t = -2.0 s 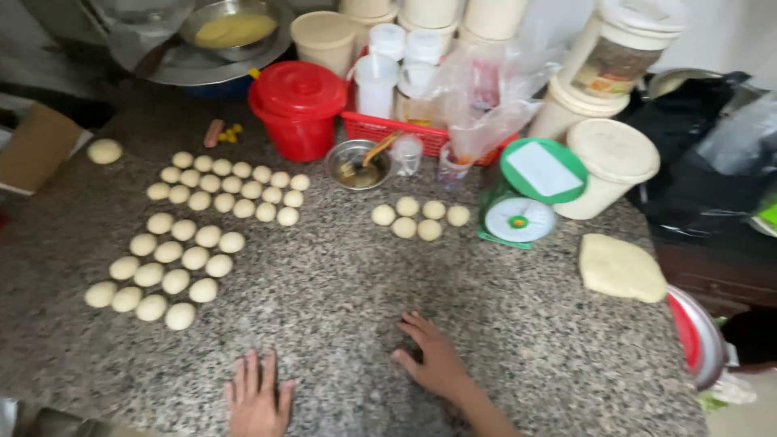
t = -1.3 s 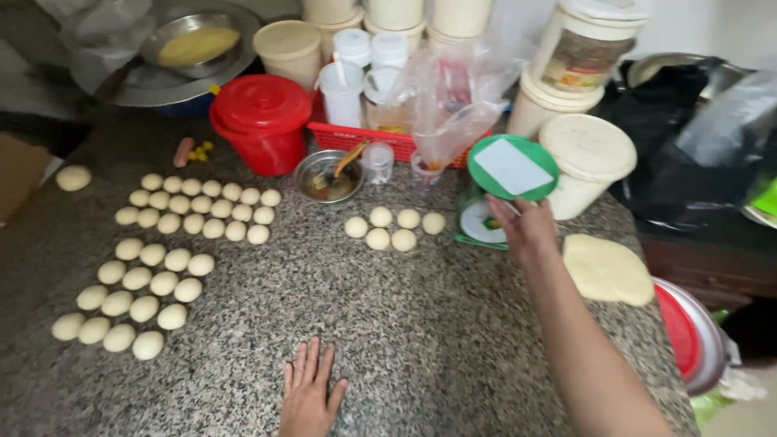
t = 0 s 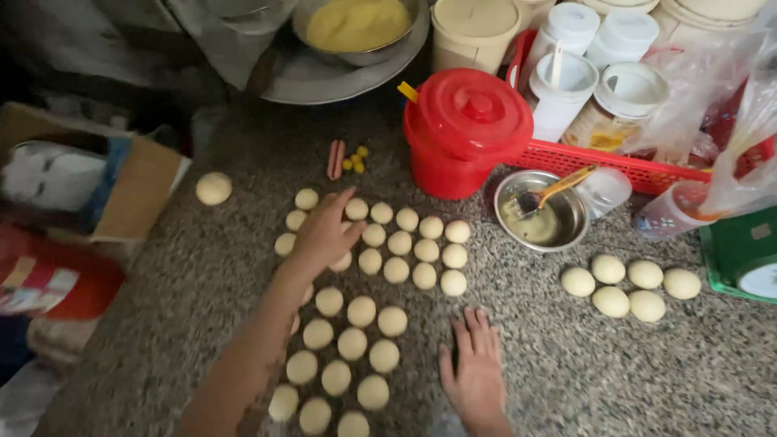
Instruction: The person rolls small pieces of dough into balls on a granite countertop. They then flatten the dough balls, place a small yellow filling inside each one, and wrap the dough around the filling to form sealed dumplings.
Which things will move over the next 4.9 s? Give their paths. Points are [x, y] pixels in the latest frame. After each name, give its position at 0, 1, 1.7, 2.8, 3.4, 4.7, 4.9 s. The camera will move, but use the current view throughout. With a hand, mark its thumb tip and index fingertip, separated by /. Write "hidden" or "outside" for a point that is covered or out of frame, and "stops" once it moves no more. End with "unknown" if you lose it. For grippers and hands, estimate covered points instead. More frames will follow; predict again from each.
pale dough ball: [305, 294] [305, 294] [305, 294] [305, 294] [284, 258] [419, 380] [421, 389]
yellow filling ball: hidden hidden [411, 395] [388, 413] [388, 413] hidden hidden
yellow filling ball: hidden hidden [399, 398] outside outside stops
yellow filling ball: hidden hidden [428, 381] [421, 409] [421, 409] [421, 409] hidden
left hand: [366, 220]/[353, 187] [375, 165]/[375, 143] [413, 407]/[411, 366] outside/[386, 428] [284, 271]/[277, 238] [407, 361]/[410, 380] [415, 367]/[415, 387]
right hand: [443, 348]/[454, 318] [413, 340]/[426, 315] [439, 401]/[438, 362] outside/[426, 412] [427, 400]/[441, 374] [400, 404]/[426, 367] [404, 403]/[422, 387]

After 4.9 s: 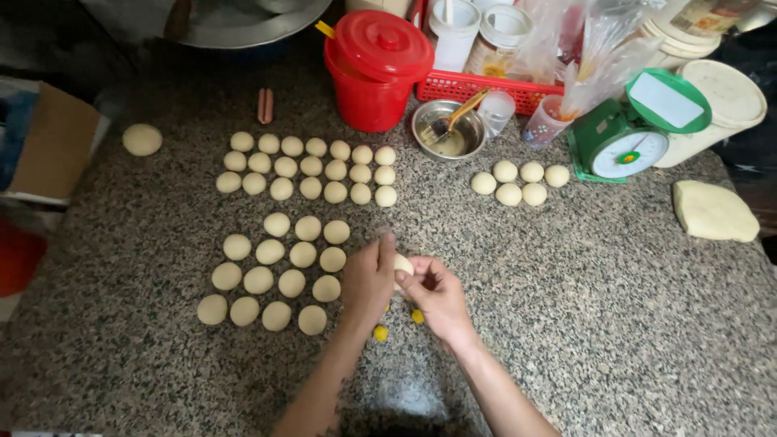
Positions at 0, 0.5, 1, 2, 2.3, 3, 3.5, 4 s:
pale dough ball: [402, 268] [402, 279] [401, 280] [427, 291] [427, 291] [430, 305] [426, 309] [427, 286]
yellow filling ball: hidden hidden hidden [423, 289] [426, 292] [428, 309] hidden hidden
left hand: [393, 235]/[397, 258] [390, 235]/[401, 259] [391, 241]/[405, 262] [423, 298]/[423, 280] [422, 298]/[427, 276] [424, 297]/[433, 289] [421, 299]/[433, 285] [423, 290]/[427, 271]
right hand: [392, 273]/[402, 262] [394, 277]/[398, 276] [400, 280]/[400, 279] [435, 279]/[420, 282] [431, 292]/[421, 280] [431, 297]/[421, 284] [424, 301]/[412, 283] [417, 280]/[410, 257]

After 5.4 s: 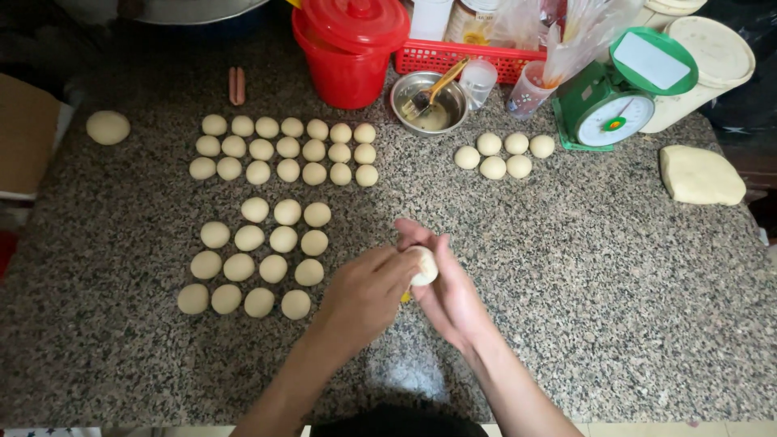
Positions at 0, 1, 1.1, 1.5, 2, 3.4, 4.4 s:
pale dough ball: [420, 265] [422, 256] [425, 261] [423, 261] [420, 269] [388, 258] hidden
left hand: [409, 267]/[421, 256] [428, 275]/[418, 248] [425, 270]/[423, 259] [427, 270]/[421, 259] [419, 268]/[420, 266] [369, 244]/[368, 209] [228, 194]/[215, 178]
right hand: [442, 239]/[394, 230] [428, 228]/[423, 205] [428, 234]/[421, 205] [430, 232]/[419, 211] [416, 239]/[399, 216] [410, 252]/[395, 237] [398, 229]/[382, 226]

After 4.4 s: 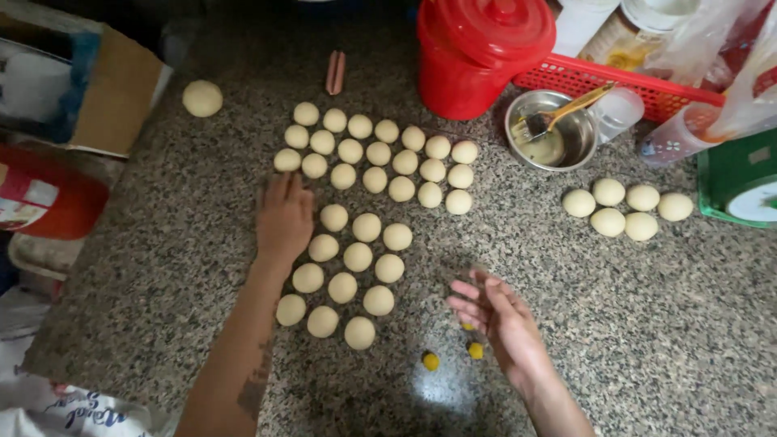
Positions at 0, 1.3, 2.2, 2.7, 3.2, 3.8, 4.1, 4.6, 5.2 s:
pale dough ball: [334, 217] [479, 314] [477, 324] [490, 315] [493, 324] [495, 339] [491, 339] [501, 366] [498, 338]
yellow filling ball: [430, 361] [430, 361] [430, 361] [430, 361] [431, 358] [468, 349] [491, 343] [498, 369] hidden
left hand: [309, 194]/[298, 173] [476, 281]/[475, 294] [466, 278]/[493, 313] [492, 300]/[491, 300] [440, 369]/[430, 342] [499, 367]/[517, 333] [484, 353]/[488, 323] [500, 364]/[515, 344] [514, 391]/[505, 323]
right hand: [492, 284]/[470, 270] [471, 315]/[482, 294] [470, 324]/[475, 323] [489, 309]/[485, 301] [505, 323]/[500, 313] [497, 337]/[489, 315] [499, 340]/[494, 311] [503, 357]/[492, 330] [497, 327]/[490, 302]

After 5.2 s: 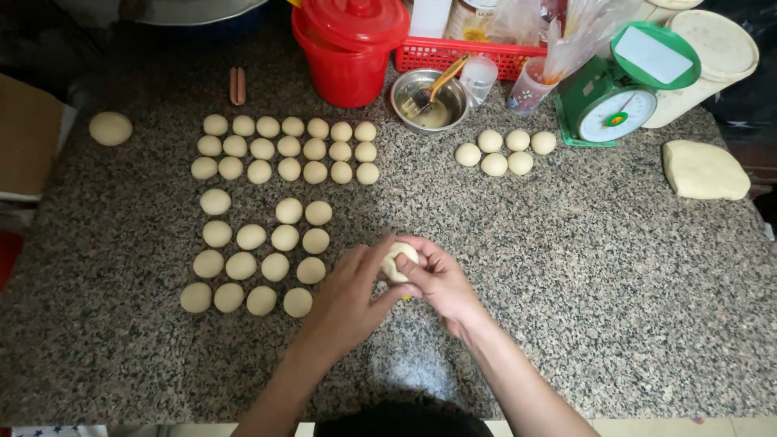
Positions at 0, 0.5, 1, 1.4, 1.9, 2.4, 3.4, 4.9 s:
pale dough ball: [399, 261] [400, 269] [400, 262] [417, 270] [418, 259] [415, 256] [420, 259] [399, 249]
left hand: [411, 292]/[394, 240] [407, 287]/[403, 249] [397, 276]/[403, 260] [406, 267]/[416, 250] [441, 283]/[421, 224] [421, 278]/[413, 255] [421, 269]/[423, 265] [403, 251]/[401, 234]
right hand: [402, 256]/[397, 241] [398, 268]/[389, 247] [401, 263]/[390, 242] [417, 231]/[396, 243] [427, 232]/[405, 228] [413, 247]/[395, 217] [424, 233]/[399, 224] [424, 232]/[398, 218]

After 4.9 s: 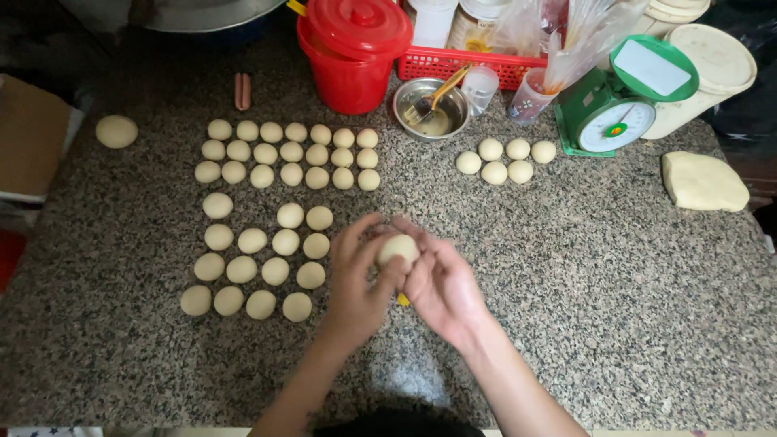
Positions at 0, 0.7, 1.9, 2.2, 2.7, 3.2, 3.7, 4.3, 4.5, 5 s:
pale dough ball: [397, 252] hidden [251, 208] stops
pale dough ball: [289, 215] [289, 215] [314, 217] [386, 245] [386, 250] [382, 262] [388, 258] [434, 263] [417, 265] [392, 268]
yellow filling ball: hidden hidden [389, 277] [389, 277] [389, 277] hidden hidden [394, 276] [391, 255] [392, 269]
left hand: [401, 255]/[399, 238] [265, 219]/[274, 217] [323, 224]/[311, 181] [402, 277]/[387, 217] [374, 217]/[394, 238] [360, 221]/[393, 238] [380, 214]/[399, 233] [390, 284]/[397, 273] [393, 263]/[393, 245] [378, 275]/[380, 247]
right hand: [422, 237]/[397, 222] [368, 234]/[352, 230] [401, 247]/[394, 233] [385, 246]/[388, 232] [382, 255]/[388, 249] [377, 265]/[386, 266] [389, 256]/[391, 252] [441, 258]/[438, 258] [434, 254]/[422, 259] [399, 268]/[390, 252]

